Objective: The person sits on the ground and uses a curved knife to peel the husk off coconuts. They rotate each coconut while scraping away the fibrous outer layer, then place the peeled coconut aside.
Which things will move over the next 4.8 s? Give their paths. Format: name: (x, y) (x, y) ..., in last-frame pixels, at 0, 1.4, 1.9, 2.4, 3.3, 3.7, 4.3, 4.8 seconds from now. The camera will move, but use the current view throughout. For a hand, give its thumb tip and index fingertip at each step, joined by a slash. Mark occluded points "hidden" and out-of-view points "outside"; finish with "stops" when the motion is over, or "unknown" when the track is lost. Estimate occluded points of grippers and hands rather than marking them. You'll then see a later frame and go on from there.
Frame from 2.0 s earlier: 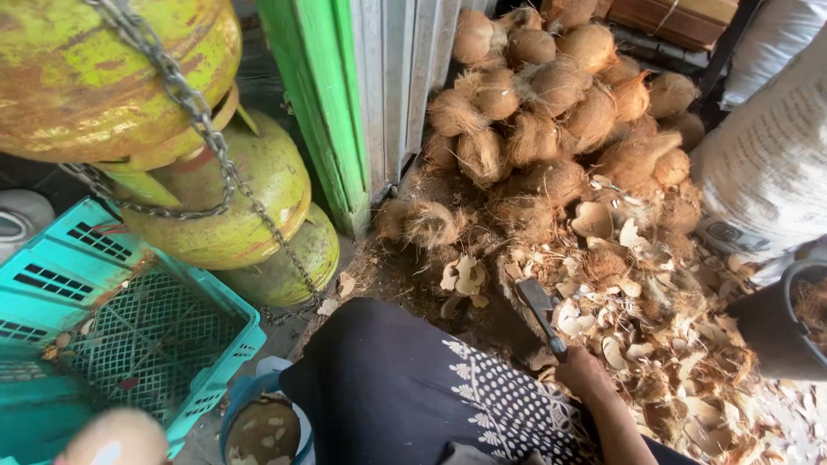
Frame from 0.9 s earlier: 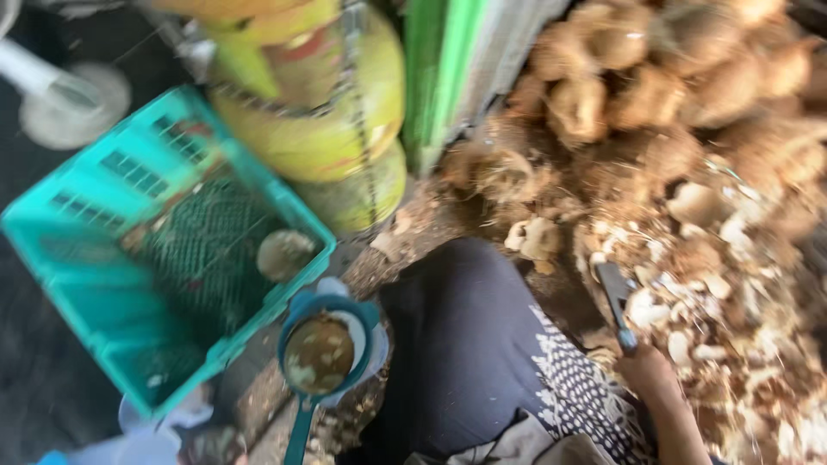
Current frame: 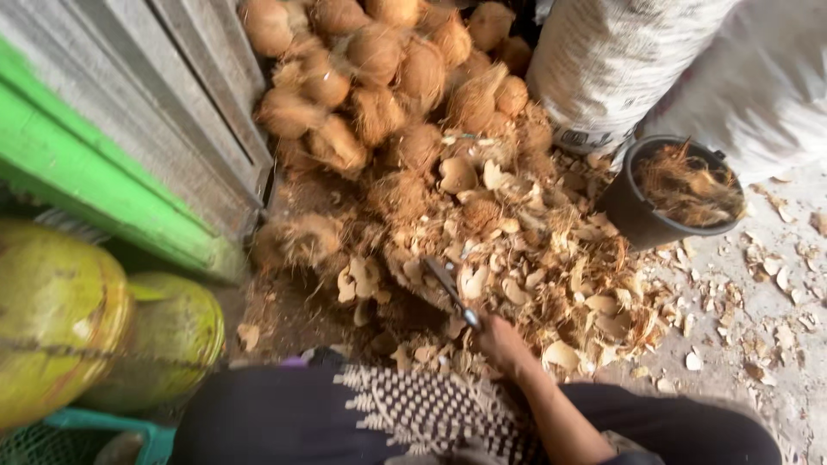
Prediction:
machete-like knife: (452, 292) (524, 255) (483, 249) (446, 277) (454, 278) (475, 256) (463, 238) (433, 286)
brown coconut: (310, 240) (288, 265) (318, 251) (390, 271) (392, 250) (400, 257) (409, 267) (388, 274)
left hand: (127, 392)/(103, 384) (275, 282)/(291, 273) (317, 251)/(326, 197) (398, 298)/(381, 229) (413, 289)/(384, 223) (415, 290)/(394, 224) (411, 298)/(399, 237) (405, 289)/(380, 243)
right hand: (475, 330)/(469, 333) (495, 295)/(495, 297) (471, 288)/(472, 293) (454, 333)/(455, 323) (455, 328)/(455, 326) (472, 312)/(472, 312) (471, 305)/(473, 309) (446, 337)/(441, 336)

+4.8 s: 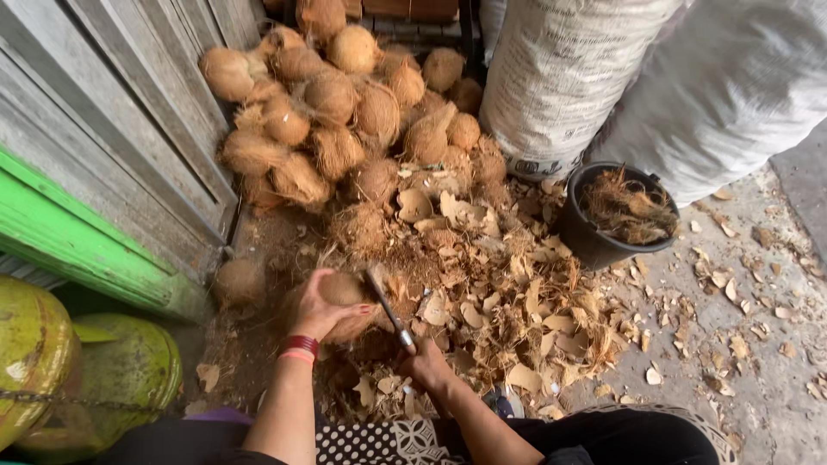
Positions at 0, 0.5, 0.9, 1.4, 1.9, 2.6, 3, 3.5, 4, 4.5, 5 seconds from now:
machete-like knife: (390, 310) (413, 316) (456, 244) (407, 290) (411, 298) (401, 318) (405, 260) (408, 303) (430, 283) (425, 306) (427, 284)
brown coconut: (346, 301) (368, 289) (371, 297) (365, 296) (375, 296) (364, 290) (370, 285) (369, 288) (369, 294) (340, 300) (352, 300)
tuft of coconut husk: hidden hidden hidden hidden hidden hidden hidden hidden (405, 288) (428, 278) (437, 239)
left hand: (362, 314)/(337, 271) (381, 303)/(352, 266) (373, 330)/(364, 272) (380, 312)/(339, 271) (380, 324)/(367, 265) (371, 312)/(354, 257) (372, 309)/(342, 253) (377, 309)/(351, 265) (378, 319)/(355, 266) (358, 312)/(324, 273) (358, 335)/(330, 277)
right hand: (405, 361)/(398, 360) (414, 347)/(411, 347) (420, 323)/(426, 325) (410, 353)/(410, 346) (409, 349)/(411, 345) (397, 360)/(401, 361) (413, 335)/(417, 333) (414, 366)/(419, 346) (413, 341)/(414, 340) (442, 352)/(438, 345) (430, 351)/(432, 343)

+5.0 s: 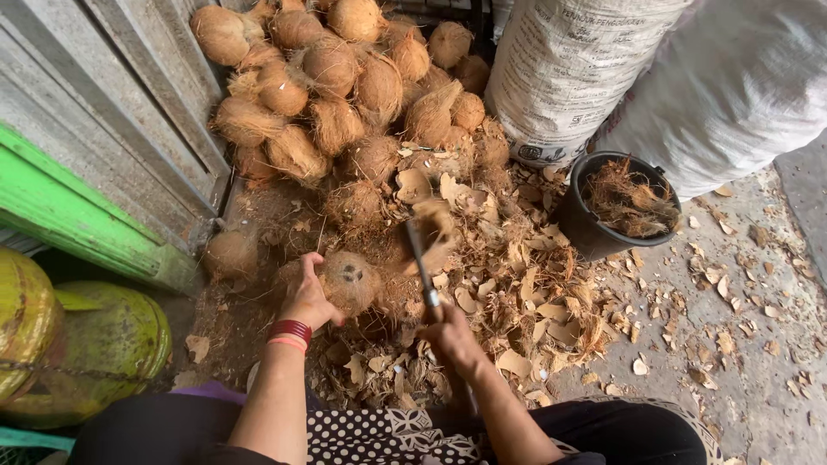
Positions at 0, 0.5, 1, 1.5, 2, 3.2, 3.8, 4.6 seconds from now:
machete-like knife: (423, 269) (397, 262) (553, 242) (386, 277) (378, 286) (375, 282) (376, 274) (375, 281)
tuft of coconut husk: (435, 223) (391, 264) (519, 223) (534, 223) stops
left hand: (350, 318)/(323, 258) (351, 301)/(308, 258) (360, 299)/(324, 247) (364, 305)/(333, 249) (366, 309)/(336, 257) (365, 304)/(340, 247) (371, 304)/(344, 248) (363, 301)/(341, 245)
right hand: (423, 337)/(425, 329) (403, 331)/(402, 325) (496, 282)/(499, 281) (402, 345)/(400, 335) (389, 351)/(389, 345) (390, 349)/(388, 344) (396, 350)/(397, 345) (394, 345)/(386, 341)

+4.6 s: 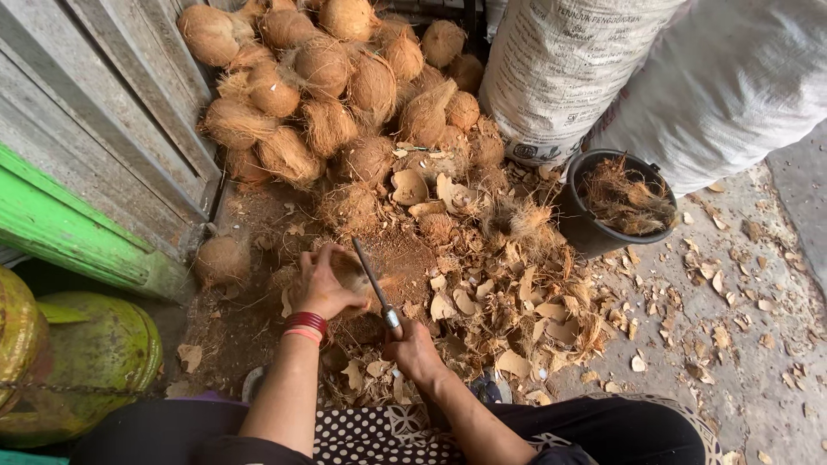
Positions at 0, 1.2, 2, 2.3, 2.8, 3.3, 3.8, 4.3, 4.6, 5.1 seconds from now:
machete-like knife: (376, 287) (392, 296) (374, 286) (380, 285) (385, 292) (377, 293) (386, 299) (378, 272) (391, 278) (396, 256)
left hand: (364, 306)/(341, 250) (361, 311)/(334, 254) (364, 309)/(346, 253) (364, 309)/(346, 256) (360, 315)/(332, 257) (362, 310)/(343, 257) (358, 310)/(331, 258) (366, 309)/(333, 257) (360, 313)/(340, 252) (354, 321)/(343, 260)
right hand: (396, 351)/(387, 346) (396, 357)/(397, 353) (388, 352)/(381, 343) (394, 342)/(390, 337) (393, 354)/(390, 354) (387, 345)/(381, 338) (388, 350)/(384, 343) (390, 342)/(384, 334) (396, 340)/(394, 335) (394, 337)/(399, 330)

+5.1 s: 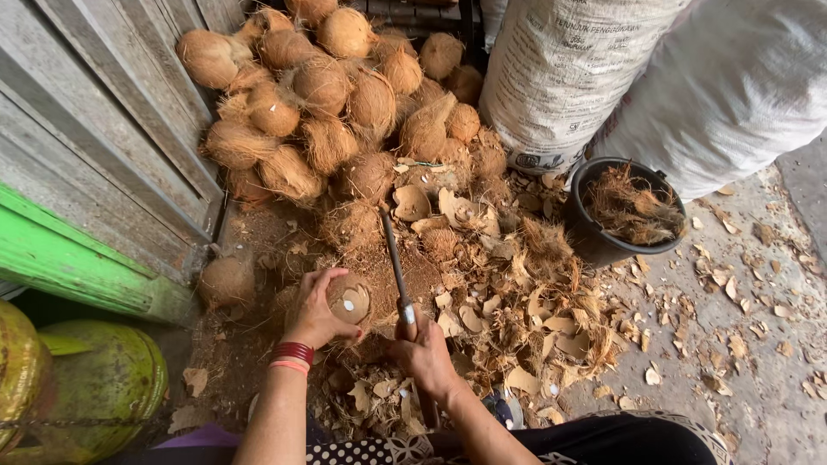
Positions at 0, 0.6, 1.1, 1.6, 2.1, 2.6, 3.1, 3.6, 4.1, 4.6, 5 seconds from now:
machete-like knife: (397, 269) (367, 301) (400, 298) (399, 316) (377, 278) (386, 298) (400, 307) (371, 299) (371, 295) (378, 297) (388, 290)
brown coconut: (346, 300) (343, 301) (363, 301) (359, 300) (354, 294) (358, 296) (352, 295) (353, 297) (349, 290) (353, 288) (356, 287)
left hand: (356, 337)/(344, 275) (366, 334)/(335, 280) (374, 338)/(361, 278) (370, 332)/(354, 275) (367, 327)/(350, 268) (370, 328)/(350, 269) (365, 330)/(344, 271) (370, 323)/(346, 269) (361, 327)/(349, 266) (372, 320)/(353, 263) (370, 321)/(356, 259)
right hand: (398, 352)/(403, 345) (386, 372)/(379, 352) (396, 366)/(402, 356) (400, 377)/(401, 370) (396, 357)/(399, 351) (396, 370)/(394, 361) (406, 366)/(402, 362) (398, 358)/(392, 350) (399, 356)/(391, 344) (400, 354)/(393, 335) (391, 358)/(390, 346)

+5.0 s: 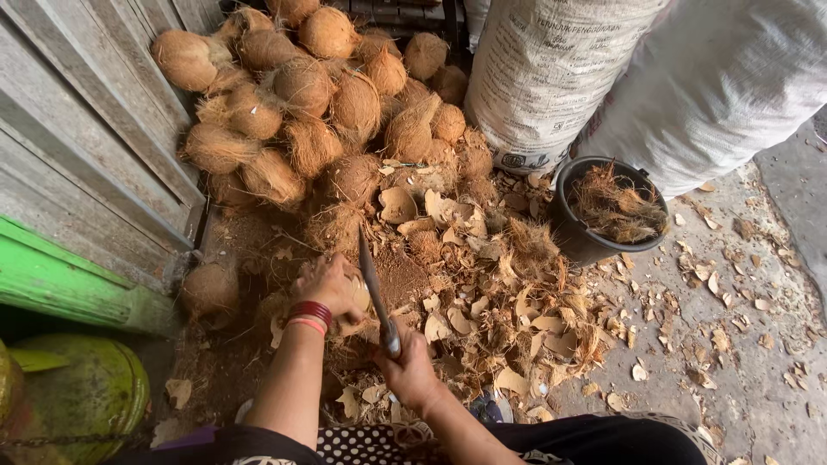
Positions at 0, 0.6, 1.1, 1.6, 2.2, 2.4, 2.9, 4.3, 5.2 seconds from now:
machete-like knife: (376, 291) (366, 288) (402, 299) (384, 304) (384, 284) (363, 296) (362, 293) (354, 283) (402, 308)
brown coconut: (344, 288) (331, 302) (336, 301) (349, 298) (333, 297) (329, 294) (327, 295) (324, 310) (334, 307)
left hand: (358, 321)/(343, 259) (352, 329)/(315, 278) (362, 330)/(326, 273) (365, 328)/(341, 272) (349, 328)/(323, 269) (341, 326)/(315, 269) (346, 321)/(312, 269) (344, 332)/(311, 284) (343, 334)/(327, 271)
right hand: (379, 358)/(378, 347) (380, 351)/(376, 345) (395, 349)/(394, 349) (388, 356)/(381, 362) (393, 359)/(394, 351) (377, 357)/(368, 353) (369, 365)/(364, 355) (367, 365)/(370, 360) (398, 352)/(395, 356)

